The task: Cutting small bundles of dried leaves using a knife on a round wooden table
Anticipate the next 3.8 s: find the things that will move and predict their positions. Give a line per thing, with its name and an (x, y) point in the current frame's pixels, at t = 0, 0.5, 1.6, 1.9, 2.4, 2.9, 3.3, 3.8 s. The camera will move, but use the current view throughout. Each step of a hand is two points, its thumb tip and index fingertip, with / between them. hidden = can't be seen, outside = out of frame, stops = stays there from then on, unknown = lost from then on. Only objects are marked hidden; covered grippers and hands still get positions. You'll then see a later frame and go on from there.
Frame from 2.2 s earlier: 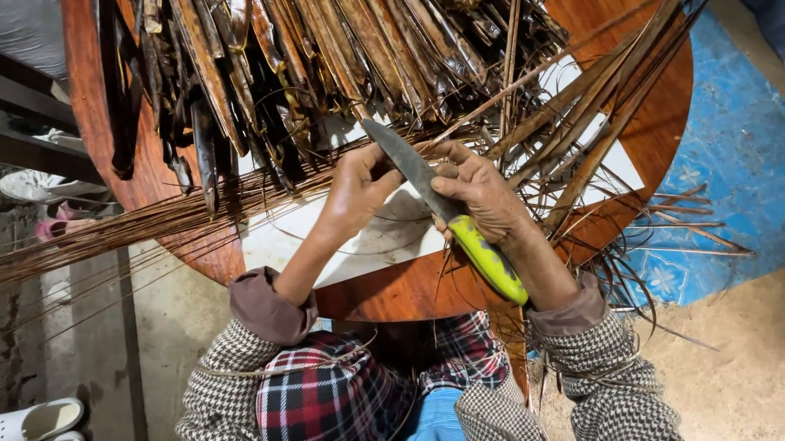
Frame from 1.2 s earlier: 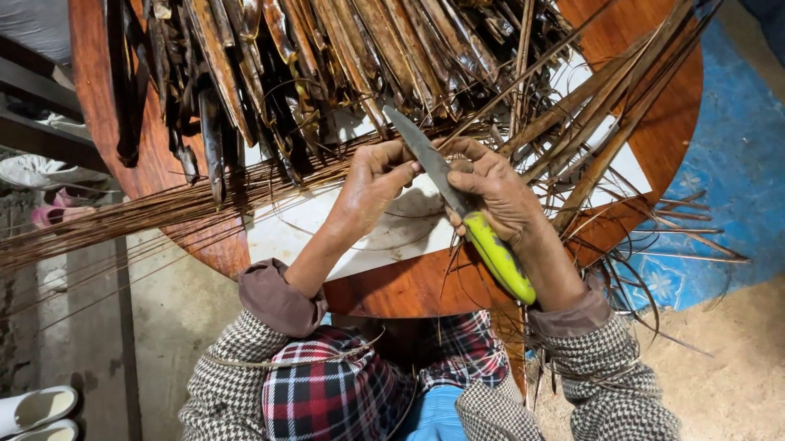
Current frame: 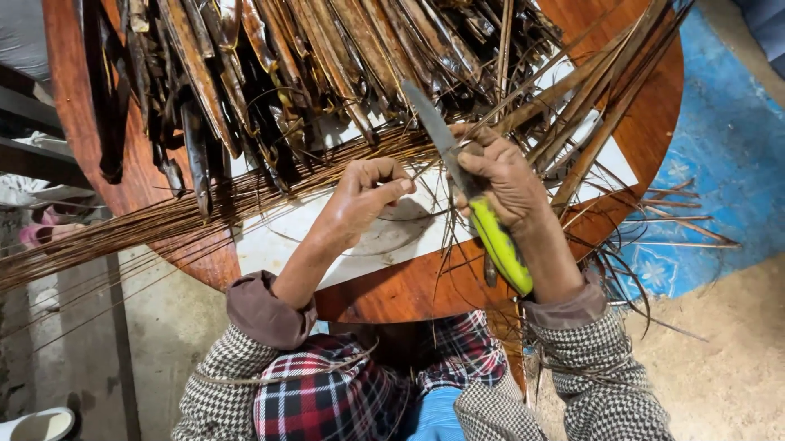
knife with lime-green handle: (469, 190) (513, 161) (447, 223) (445, 227) (445, 229) (451, 214) (492, 182) (439, 228)
long thin dried leaf strip: (527, 83) (563, 98) (503, 88) (497, 94) (504, 97) (519, 100) (544, 89) (508, 107)
left hand: (416, 183)/(416, 181) (404, 185)/(404, 189) (401, 172)/(408, 178) (393, 173)/(400, 177) (398, 181)/(398, 177) (416, 173)/(416, 173) (407, 178)/(408, 179) (408, 168)/(411, 171)
right hand: (459, 159)/(454, 131) (514, 128)/(512, 120) (434, 195)/(424, 163) (430, 200)/(419, 166) (429, 201)/(421, 169) (441, 188)/(439, 161) (490, 152)/(489, 132) (427, 200)/(421, 168)

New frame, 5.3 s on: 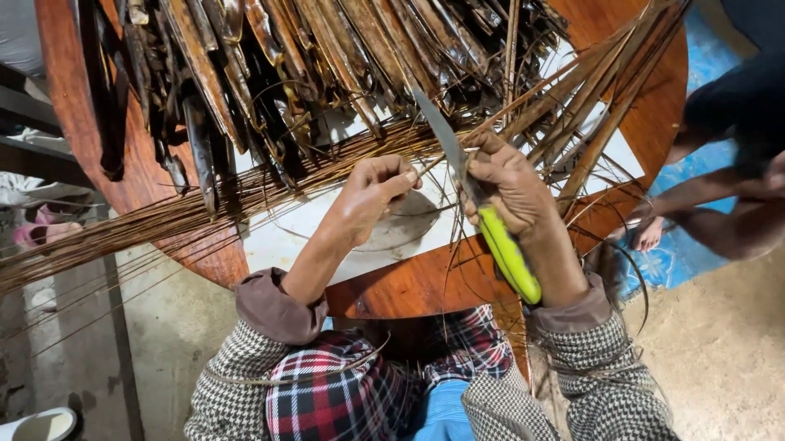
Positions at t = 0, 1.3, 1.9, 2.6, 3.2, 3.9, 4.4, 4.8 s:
knife with lime-green handle: (476, 196) (447, 227) (457, 229) (444, 205) (451, 212) stops
long thin dried leaf strip: (534, 91) (533, 97) (513, 104) (474, 71) (501, 76) (477, 76) (484, 78) (484, 79)
left hand: (420, 176)/(420, 184) (405, 181)/(406, 183) (406, 179)/(397, 175) (414, 168)/(420, 153) (399, 169)/(412, 169) (407, 161)/(407, 162) (409, 173)/(406, 164) (403, 166)/(406, 163)
right hand: (471, 167)/(470, 144) (432, 196)/(414, 165) (446, 207)/(428, 174) (427, 181)/(413, 152) (432, 186)/(416, 154) (439, 190)/(419, 155) stops

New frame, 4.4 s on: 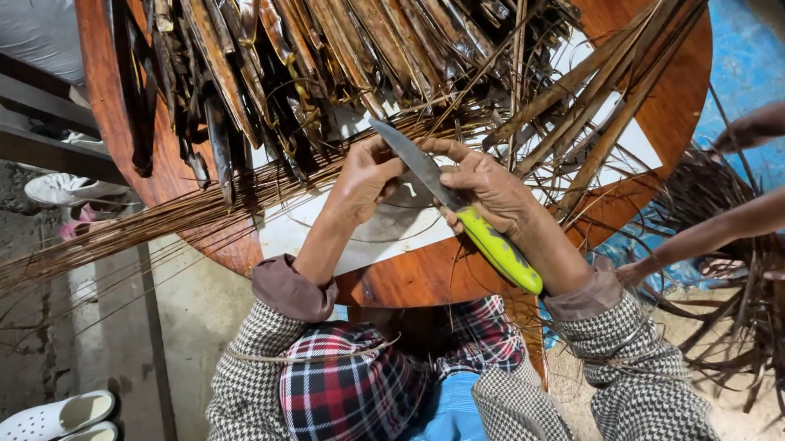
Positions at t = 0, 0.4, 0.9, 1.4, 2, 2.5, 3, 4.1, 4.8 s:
knife with lime-green handle: (456, 205) (455, 206) (455, 206) (455, 206) (454, 207) (455, 204) (467, 193) (461, 195) (455, 206)
long thin dried leaf strip: (483, 67) (483, 69) (485, 71) (489, 71) (491, 72) (517, 84) (524, 82) (539, 77) (531, 76)
left hand: (412, 164)/(408, 155) (406, 157)/(409, 154) (404, 155)/(407, 155) (411, 155)/(409, 156) (407, 159)/(409, 163) (419, 153)/(426, 154) (426, 154)/(426, 154) (416, 159)/(417, 163) (414, 162)/(422, 150)
right hand: (440, 180)/(422, 144) (441, 183)/(420, 148) (440, 182)/(422, 148) (439, 182)/(421, 147) (439, 184)/(424, 152) (437, 179)/(427, 152) (453, 164)/(447, 142) (452, 166)/(447, 137) (440, 179)/(434, 151)

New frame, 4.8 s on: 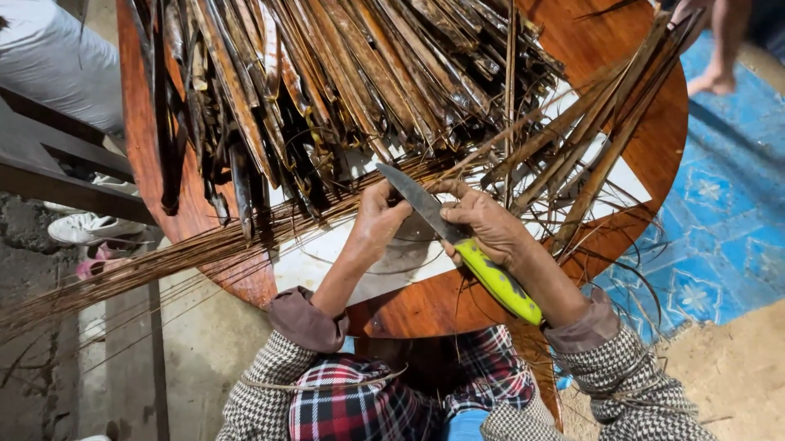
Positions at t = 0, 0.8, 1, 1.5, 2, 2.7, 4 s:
long thin dried leaf strip: (520, 123) (501, 124) (504, 121) (507, 108) (484, 110) (505, 112) (500, 145)
left hand: (419, 199)/(426, 188) (412, 196)/(424, 197) (415, 189)/(423, 189) (422, 193)/(418, 187) (411, 193)/(413, 190) (415, 187)/(417, 190) (422, 202)/(421, 208)

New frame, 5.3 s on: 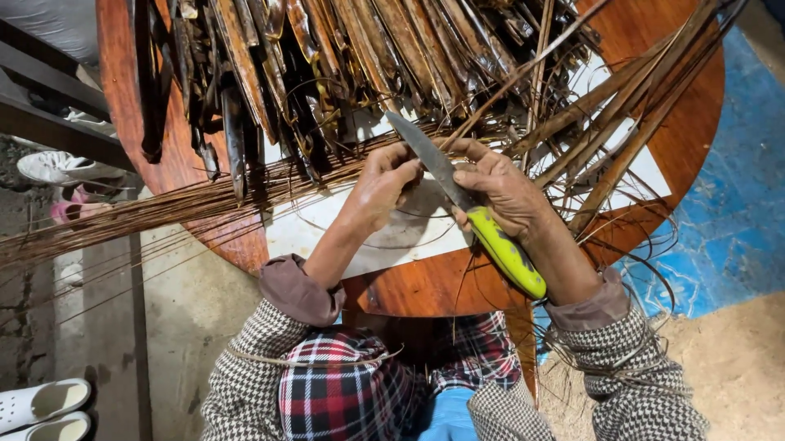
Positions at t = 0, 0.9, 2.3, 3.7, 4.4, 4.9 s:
knife with lime-green handle: (467, 205) (470, 207) (472, 207) (493, 189) (486, 193) (481, 199)
long thin dried leaf strip: (518, 77) (532, 78) (511, 77) (546, 94) (536, 92) (540, 86)
right hand: (455, 178)/(446, 150) (455, 181)/(444, 149) (457, 180)/(446, 145) (480, 158)/(477, 139) (474, 160)/(468, 140) (469, 168)/(469, 141)

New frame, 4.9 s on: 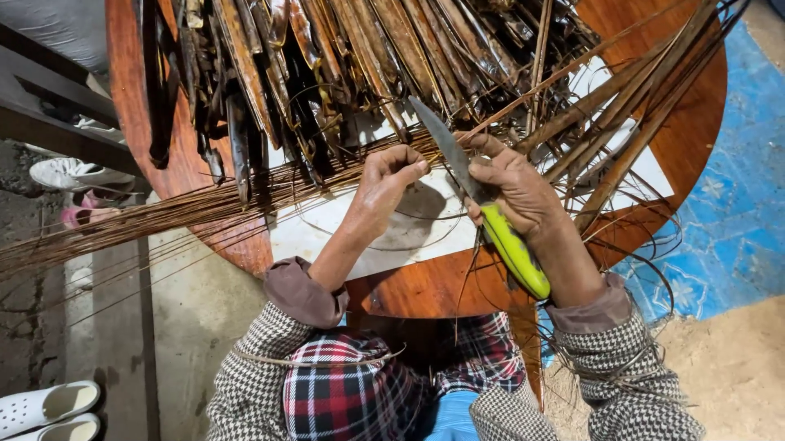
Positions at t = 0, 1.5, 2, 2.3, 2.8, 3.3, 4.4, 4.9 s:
knife with lime-green handle: (481, 200) (477, 205) (476, 206) (479, 209) (495, 257) (492, 251) (491, 250) (484, 233)
long thin dried leaf strip: (537, 88) (537, 100) (507, 81) (496, 70) (491, 75) (500, 79) (495, 71) (501, 76)
left hand: (428, 165)/(428, 171) (426, 161)/(421, 162) (421, 158)/(415, 157) (415, 153)/(412, 156) (414, 158)/(410, 160) (420, 161)/(414, 158) (417, 158)/(415, 154) (419, 156)/(419, 162)
right hand: (468, 169)/(467, 143) (467, 176)/(463, 150) (462, 175)/(456, 158) (471, 183)/(461, 164) (488, 225)/(470, 187) (484, 219)/(467, 178) (486, 223)/(466, 179) (475, 202)/(460, 162)

